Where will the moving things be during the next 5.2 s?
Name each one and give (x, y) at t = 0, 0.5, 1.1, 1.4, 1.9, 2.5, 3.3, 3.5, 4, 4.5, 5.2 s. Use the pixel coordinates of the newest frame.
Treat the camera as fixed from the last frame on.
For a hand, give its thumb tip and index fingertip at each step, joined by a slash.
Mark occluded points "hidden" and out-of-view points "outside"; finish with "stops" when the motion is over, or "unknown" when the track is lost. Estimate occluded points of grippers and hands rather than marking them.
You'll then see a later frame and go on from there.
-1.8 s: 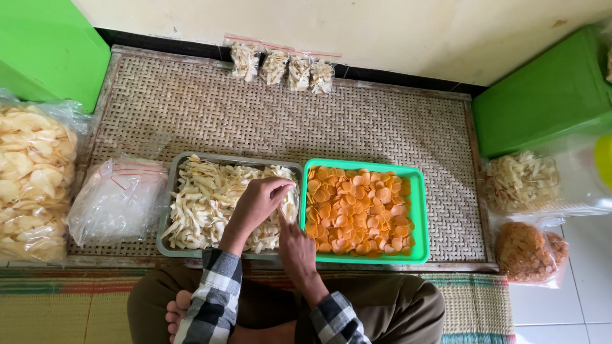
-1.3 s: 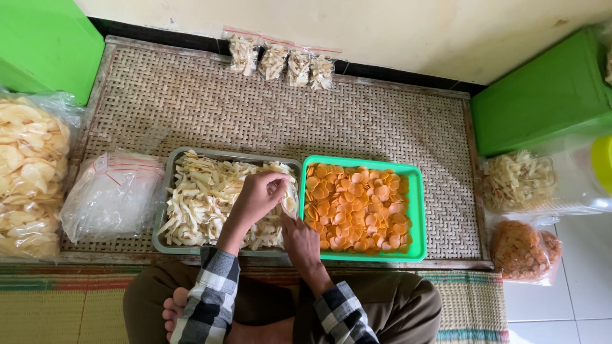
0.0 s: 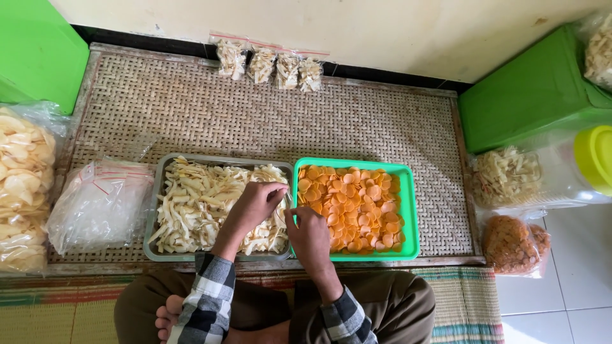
left hand: (285, 193)/(290, 196) (280, 187)/(285, 185) (283, 189)/(283, 186) (284, 189)/(285, 188) (284, 194)/(283, 194) (291, 195)/(290, 194) (284, 190)/(286, 184) (283, 186)/(285, 184) (285, 187)/(286, 185) (288, 194)/(290, 191) (288, 192)/(290, 190)
right hand: (285, 211)/(288, 215) (295, 232)/(294, 238) (264, 247)/(264, 240) (267, 240)/(270, 241) (304, 231)/(306, 227) (285, 211)/(289, 205) (257, 236)/(259, 221) (244, 226)/(250, 214) (265, 222)/(263, 220) (309, 204)/(308, 204) (320, 214)/(311, 209)

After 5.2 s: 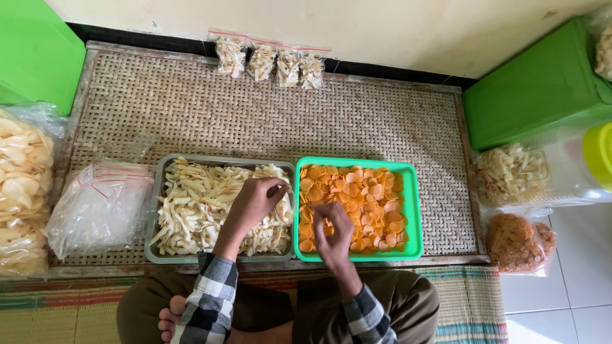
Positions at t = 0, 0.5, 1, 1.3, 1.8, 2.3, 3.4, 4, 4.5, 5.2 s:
pale cracker strip: hidden hidden hidden (258, 234) (305, 221) hidden hidden hidden hidden hidden
right hand: (319, 213)/(310, 208) (251, 232)/(253, 216) (251, 226)/(247, 218) (249, 227)/(246, 222) (322, 228)/(322, 231) (295, 210)/(295, 214) (284, 217)/(284, 218) (264, 248)/(263, 232) (262, 226)/(262, 230) (291, 202)/(294, 204)

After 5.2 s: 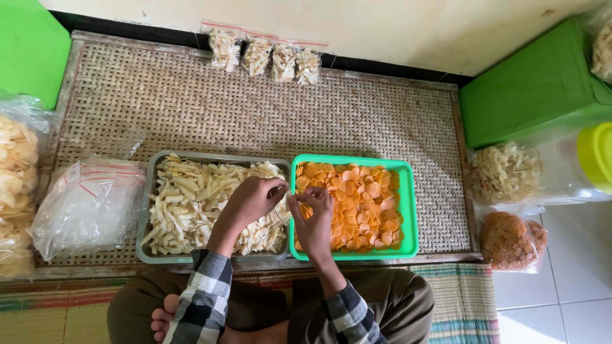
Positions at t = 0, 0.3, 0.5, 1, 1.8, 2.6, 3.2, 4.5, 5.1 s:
right hand: (290, 199)/(292, 201) (288, 199)/(290, 200) (294, 196)/(290, 198) (257, 238)/(262, 222) (249, 226)/(255, 228) (293, 214)/(294, 217) (278, 211)/(281, 215) (279, 238)/(273, 224) (272, 237)/(273, 241)

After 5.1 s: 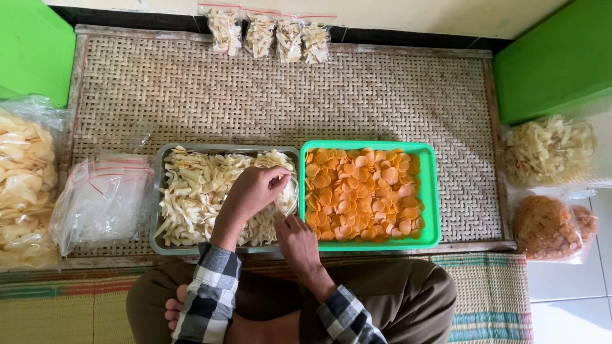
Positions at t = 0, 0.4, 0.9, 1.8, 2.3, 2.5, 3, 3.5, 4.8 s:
right hand: (279, 226)/(279, 229) (300, 212)/(298, 218) (306, 217)/(305, 213) (282, 228)/(283, 228) (288, 228)/(288, 224) (291, 234)/(288, 227) (288, 201)/(281, 200) (297, 227)/(298, 227) (293, 220)/(293, 215)

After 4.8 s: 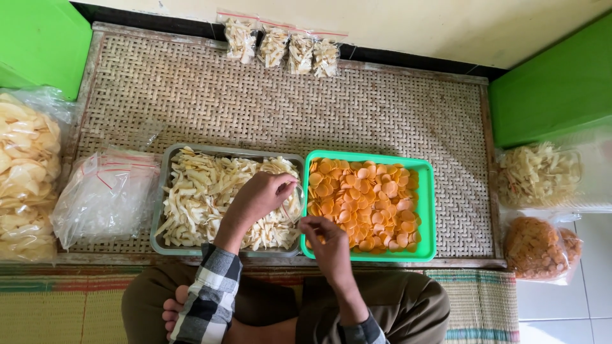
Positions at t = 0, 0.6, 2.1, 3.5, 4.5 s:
right hand: (298, 227)/(299, 222) (317, 201)/(318, 197) (289, 230)/(288, 227) (262, 222)/(266, 212) (285, 225)/(287, 230)

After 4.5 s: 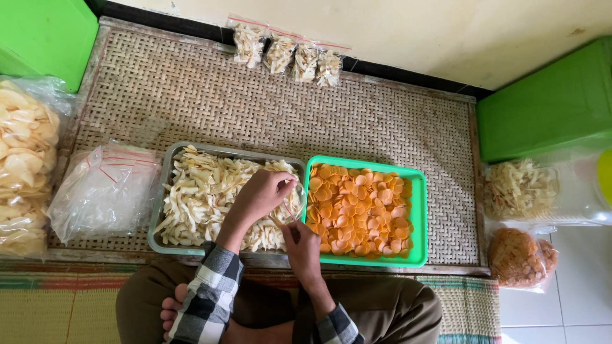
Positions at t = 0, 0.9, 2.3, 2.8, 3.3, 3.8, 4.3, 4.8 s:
right hand: (281, 227)/(283, 232) (299, 211)/(301, 217) (291, 223)/(293, 212) (294, 221)/(289, 214) (292, 224)/(287, 208) (291, 221)/(294, 221) (287, 224)/(286, 209) (271, 253)/(266, 242)

